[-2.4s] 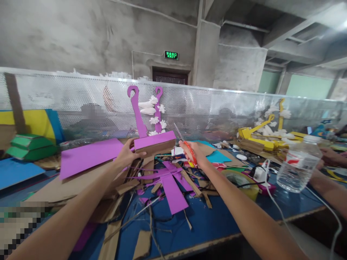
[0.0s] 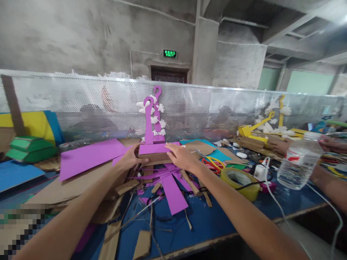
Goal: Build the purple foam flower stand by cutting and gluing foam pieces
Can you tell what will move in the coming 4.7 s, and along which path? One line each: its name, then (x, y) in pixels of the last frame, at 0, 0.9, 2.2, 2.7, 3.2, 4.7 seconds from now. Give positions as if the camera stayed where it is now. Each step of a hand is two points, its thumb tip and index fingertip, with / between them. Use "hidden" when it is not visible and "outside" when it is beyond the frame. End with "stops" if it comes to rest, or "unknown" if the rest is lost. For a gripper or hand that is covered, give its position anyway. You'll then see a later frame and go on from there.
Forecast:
purple foam and cardboard stand with hook: (156, 151) (156, 144) (158, 146) (157, 143) (150, 141) (150, 146)
wide purple foam strip: (173, 194) (173, 194) (173, 194) (173, 194) (174, 195) (163, 156)
left hand: (149, 160)/(147, 143) (140, 144)/(137, 133) (145, 150)/(141, 136) (146, 151)/(144, 140) (142, 147)/(137, 141) (140, 156)/(139, 143)
right hand: (168, 153)/(164, 146) (177, 143)/(176, 139) (178, 143)/(179, 141) (180, 138)/(178, 139) (170, 176)/(163, 177) (172, 152)/(170, 150)

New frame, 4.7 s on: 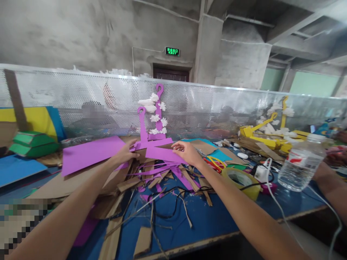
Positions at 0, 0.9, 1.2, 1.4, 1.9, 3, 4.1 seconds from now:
wide purple foam strip: (164, 155) (158, 145) (159, 146) (158, 146) (156, 154) stops
left hand: (141, 154)/(140, 141) (139, 149)/(136, 152) (139, 148)/(136, 149) (141, 148)/(136, 145) (140, 157)/(135, 162) (139, 155)/(133, 161) (138, 155)/(134, 159)
right hand: (173, 151)/(172, 148) (181, 145)/(177, 147) (180, 144)/(177, 145) (177, 144)/(178, 142) (175, 153)/(176, 151) (174, 148)/(174, 147) (174, 148)/(174, 147)

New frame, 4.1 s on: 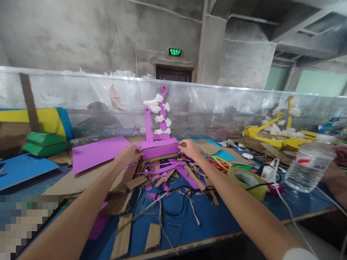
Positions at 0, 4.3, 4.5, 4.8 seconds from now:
wide purple foam strip: (160, 151) (138, 161) stops
left hand: (144, 154)/(140, 158) (152, 139)/(150, 143) stops

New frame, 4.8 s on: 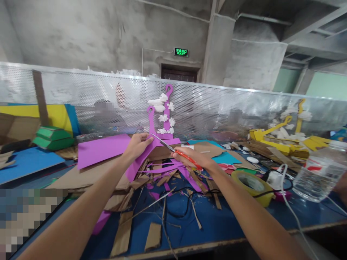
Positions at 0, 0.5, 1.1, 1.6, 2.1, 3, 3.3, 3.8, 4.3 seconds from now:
orange-handled scissors: hidden (177, 153) (184, 146) (204, 148) (212, 161) stops
wide purple foam strip: (140, 159) (139, 159) (137, 160) (145, 159) (148, 159) (163, 151) stops
left hand: (155, 138)/(154, 142) (157, 139)/(154, 145) (156, 139)/(153, 145) (159, 149)/(159, 150) (162, 153)/(166, 152) (149, 153)/(145, 149) (146, 153)/(144, 149) (146, 151)/(142, 153) (146, 152)/(142, 156)

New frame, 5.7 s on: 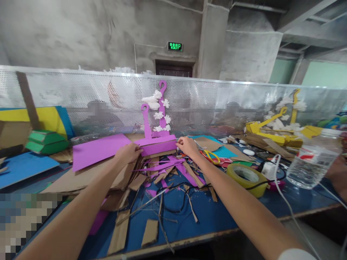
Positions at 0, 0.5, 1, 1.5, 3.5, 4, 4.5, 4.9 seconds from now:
orange-handled scissors: (207, 155) (207, 155) (207, 155) (207, 155) hidden (172, 148) stops
wide purple foam strip: (158, 148) (158, 148) (159, 148) (157, 145) (136, 126) (132, 128) stops
left hand: (142, 150)/(137, 155) (143, 151)/(140, 157) (144, 151)/(141, 155) (148, 153)/(139, 153) (151, 138)/(148, 135) stops

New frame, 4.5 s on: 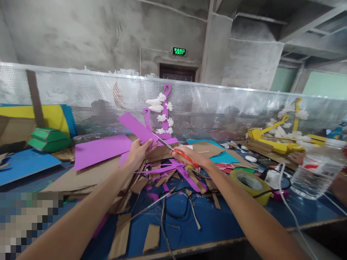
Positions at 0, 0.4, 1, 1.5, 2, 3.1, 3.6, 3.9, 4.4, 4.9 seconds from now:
wide purple foam strip: (138, 129) (136, 129) (138, 128) (137, 128) (138, 129) (142, 131) (143, 131) (143, 131) (144, 132) (145, 133)
right hand: (171, 156)/(173, 158) (170, 156)/(174, 159) (170, 155)/(175, 160) (170, 155)/(177, 160) (169, 155)/(176, 159) (170, 154)/(179, 158) (173, 155)/(177, 158) (172, 153)/(180, 158) stops

